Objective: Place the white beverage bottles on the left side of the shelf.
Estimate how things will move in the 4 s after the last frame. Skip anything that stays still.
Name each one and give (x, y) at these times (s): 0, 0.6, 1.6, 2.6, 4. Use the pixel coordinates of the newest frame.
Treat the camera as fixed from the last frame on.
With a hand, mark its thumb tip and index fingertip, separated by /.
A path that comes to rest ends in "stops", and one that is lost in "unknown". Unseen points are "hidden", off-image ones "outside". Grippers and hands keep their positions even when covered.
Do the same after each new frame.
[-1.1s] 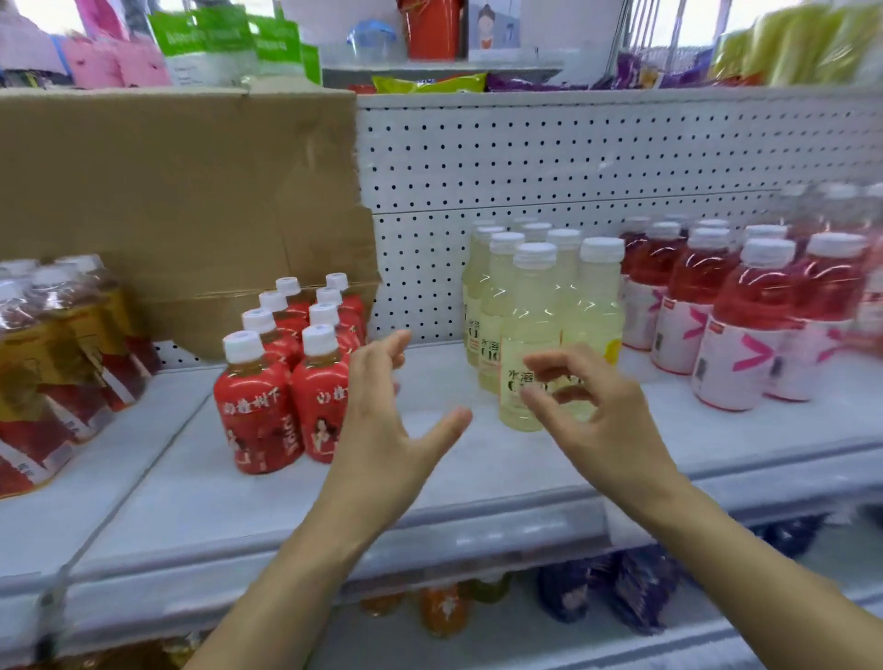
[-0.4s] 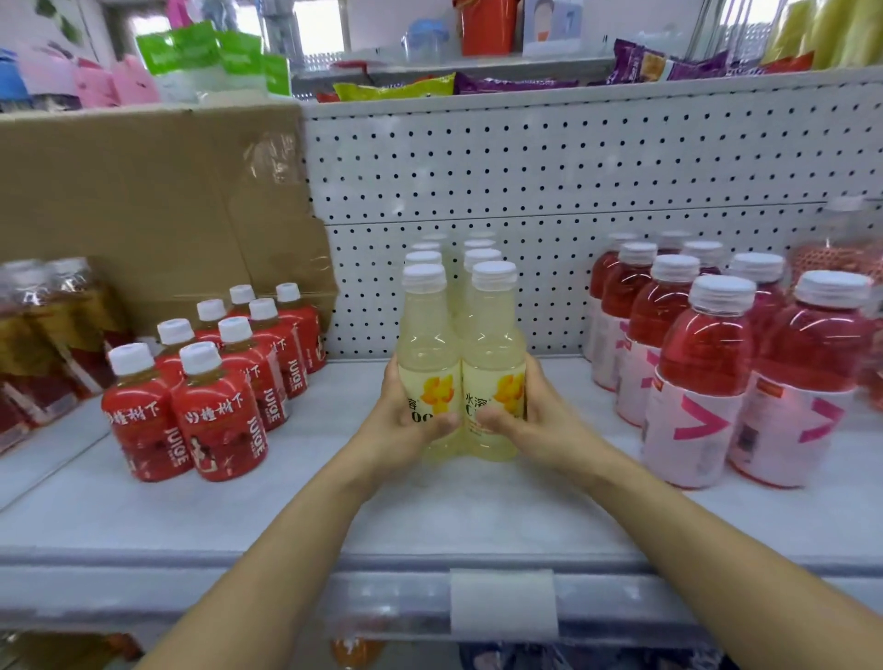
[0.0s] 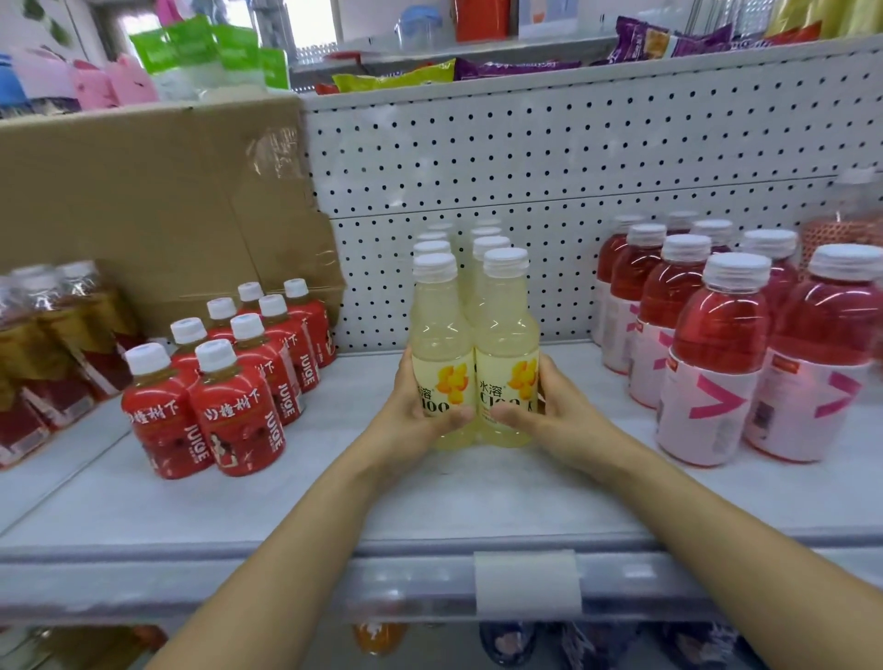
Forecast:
red drink bottle with pink label: (717, 362) (717, 362) (697, 345) (769, 344) (769, 344)
red drink bottle with pink label: (820, 355) (820, 355) (787, 338) (822, 340) (822, 340)
left hand: (475, 417)/(441, 340) (637, 411)/(582, 309) (739, 413)/(692, 328) outside outside
right hand: (492, 412)/(503, 352) (706, 385)/(715, 351) (775, 385)/(771, 313) outside outside

